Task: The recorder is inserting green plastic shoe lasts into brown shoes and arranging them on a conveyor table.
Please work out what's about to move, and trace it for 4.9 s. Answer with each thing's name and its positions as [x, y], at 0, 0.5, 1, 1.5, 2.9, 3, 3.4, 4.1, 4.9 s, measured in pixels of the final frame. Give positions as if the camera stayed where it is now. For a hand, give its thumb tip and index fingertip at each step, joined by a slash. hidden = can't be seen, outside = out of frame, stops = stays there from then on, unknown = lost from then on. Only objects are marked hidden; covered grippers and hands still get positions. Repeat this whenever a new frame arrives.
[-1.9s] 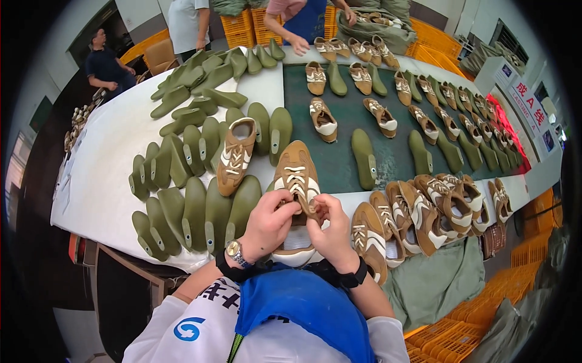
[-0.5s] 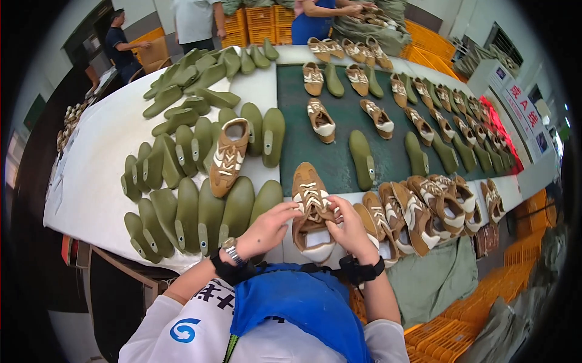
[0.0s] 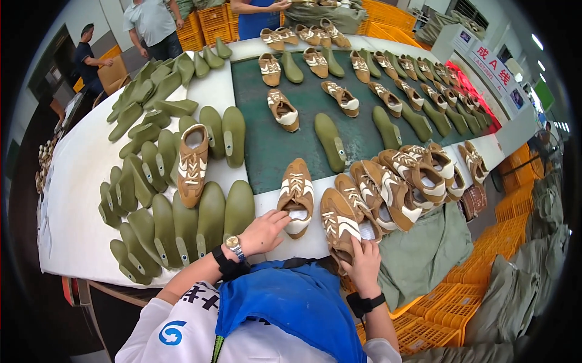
brown sneaker with white stripes: [296, 197] [286, 215] [287, 216] [285, 225] stops
brown sneaker with white stripes: [340, 227] [320, 212] [287, 190] stops
brown sneaker with white stripes: [192, 165] [192, 165] [192, 165] [192, 165] [192, 165] [192, 165] [192, 165] [198, 170] [205, 187]
left hand: [281, 239]/[290, 219] [280, 255]/[289, 237] [226, 245]/[214, 229] [221, 247]/[217, 236] [217, 245]/[213, 235] [219, 240]/[214, 231] [219, 234]/[215, 227] [220, 234]/[215, 225] [220, 216]/[192, 189]
right hand: [347, 262]/[355, 238] [337, 231]/[342, 219] [283, 237]/[276, 227] [231, 154]/[231, 136] [269, 179]/[263, 173] [259, 202]/[254, 196] [239, 212]/[239, 208] [220, 175]/[225, 168] [246, 231]/[236, 206]

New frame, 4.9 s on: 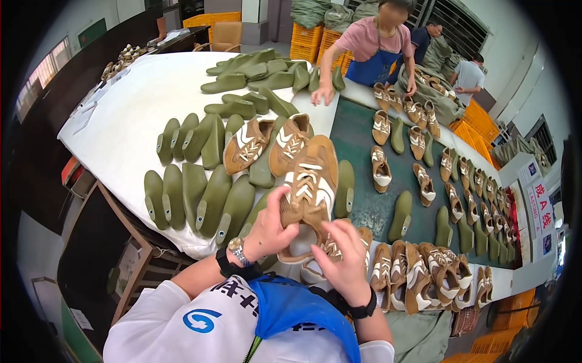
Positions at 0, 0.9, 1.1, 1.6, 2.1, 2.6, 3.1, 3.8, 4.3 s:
brown sneaker with white stripes: [307, 195] [321, 228] [323, 231] [321, 231] [324, 223] [324, 232] [323, 232] [329, 229] [311, 228]
left hand: [295, 223]/[286, 187] [292, 229]/[294, 199] [294, 227]/[303, 204] [293, 249]/[298, 245] [314, 250]/[326, 237] [319, 255]/[311, 250] [303, 255]/[311, 238] [307, 247]/[317, 236] [301, 233]/[305, 221]
right hand: [314, 249]/[321, 225] [317, 255]/[311, 254] [320, 256]/[316, 254] [334, 250]/[345, 240] [330, 247]/[345, 240] [322, 257]/[344, 244] [331, 250]/[346, 244] [318, 252]/[329, 243] [311, 253]/[320, 239]

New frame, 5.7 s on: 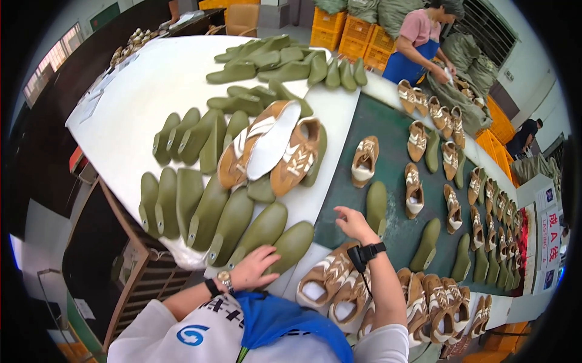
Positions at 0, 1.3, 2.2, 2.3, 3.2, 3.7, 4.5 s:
green plastic shoe last: [289, 248] [289, 248] [300, 273] [298, 273] [311, 235] [344, 207] [341, 208]
left hand: [276, 276]/[278, 257] [254, 258]/[256, 250] [252, 257]/[254, 247] [248, 257]/[251, 248] [256, 265]/[259, 256] [256, 267]/[259, 258] unknown
right hand: [339, 221]/[336, 208] [256, 275]/[262, 264] [253, 274]/[259, 265] [251, 275]/[257, 266] [296, 242]/[301, 235] [334, 221]/[340, 202] [332, 221]/[335, 204]

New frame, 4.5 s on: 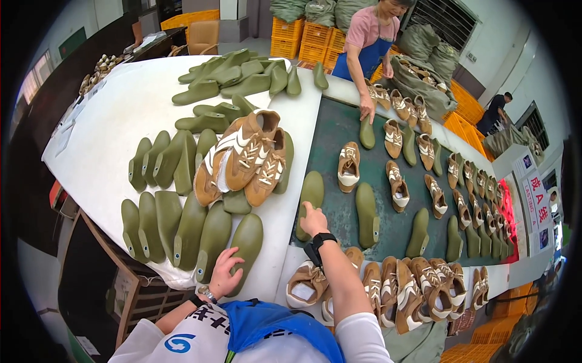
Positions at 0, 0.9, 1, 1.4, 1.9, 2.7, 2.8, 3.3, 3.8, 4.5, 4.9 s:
green plastic shoe last: [310, 205] [302, 220] stops
brown sneaker with white stripes: [251, 150] [254, 148] [253, 151] [257, 197] [227, 221] [179, 266] [165, 258] [159, 252] [215, 252] [301, 286] [297, 274]
right hand: [305, 219]/[306, 203] [268, 143]/[268, 122] [260, 147]/[265, 126] [267, 188]/[269, 188] [233, 237]/[222, 243] [180, 271]/[168, 268] [168, 263]/[158, 259] [153, 259]/[144, 257] [218, 278]/[213, 271] [293, 314]/[302, 313] [297, 295]/[303, 295]

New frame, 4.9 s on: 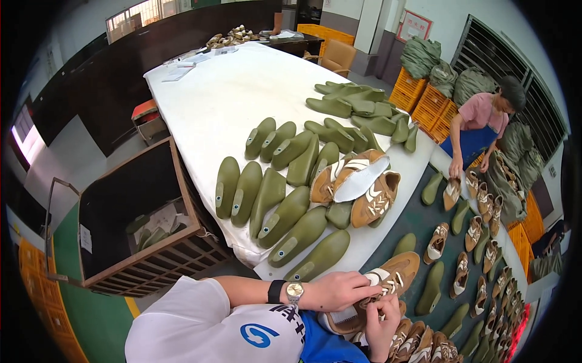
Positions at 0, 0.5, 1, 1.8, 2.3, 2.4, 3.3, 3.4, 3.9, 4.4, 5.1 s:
green plastic shoe last: [403, 248] [403, 248] [403, 248] [403, 248] [403, 248] [403, 248] [403, 248] [403, 248] [416, 263] [415, 259] [424, 267]
brown sneaker with white stripes: [373, 290] [380, 276] [365, 289] [374, 279] [388, 266] [386, 268] [407, 231] [413, 217] [419, 220] stops
left hand: [360, 298]/[378, 287] [356, 284]/[378, 280] [369, 306]/[368, 299] [360, 309]/[364, 304] [364, 271]/[385, 257] [363, 271]/[383, 257] [313, 270]/[320, 262] [312, 270]/[319, 263] [311, 269]/[317, 263] [312, 270]/[317, 264] [313, 265]/[318, 260]
right hand: [368, 305]/[372, 308] [370, 302]/[389, 293] [372, 309]/[380, 303] [384, 308]/[391, 302] [351, 309]/[365, 301] [342, 311]/[356, 302] [400, 243]/[405, 237] [408, 238]/[415, 227] [406, 271]/[409, 274] [397, 269]/[412, 263] [344, 321]/[353, 308]

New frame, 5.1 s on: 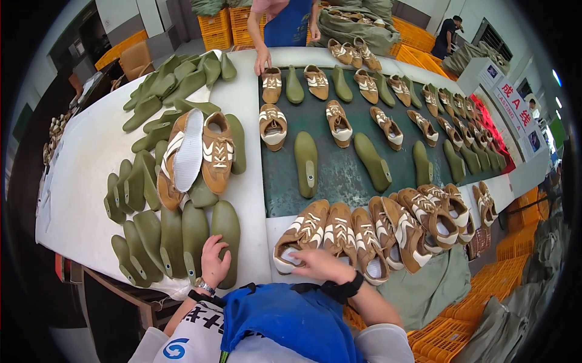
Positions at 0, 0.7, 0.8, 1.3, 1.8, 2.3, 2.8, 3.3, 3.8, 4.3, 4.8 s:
brown sneaker with white stripes: [302, 236] [261, 250] [260, 248] [253, 251] [246, 295] stops
brown sneaker with white stripes: [185, 150] [185, 150] [185, 150] [188, 156] [228, 221] [259, 214] [266, 224] [275, 235] [284, 238] [348, 227] [356, 239]
left hand: [226, 254]/[225, 247] [231, 251]/[228, 244] [230, 246]/[226, 237] [190, 170]/[175, 161] [220, 210]/[218, 201] [249, 236]/[240, 215] [253, 241]/[243, 214] [253, 232]/[251, 209] [267, 258]/[272, 256] [248, 252]/[252, 235] [224, 175]/[227, 180]
right hand: [295, 270]/[291, 252] [287, 281]/[284, 271] [289, 278]/[285, 268] [290, 271]/[288, 261] [303, 225]/[306, 193] [291, 236]/[287, 216] [278, 250]/[269, 232] [284, 255]/[277, 248] [311, 234]/[323, 209] [367, 235]/[370, 216] [374, 249]/[378, 231]

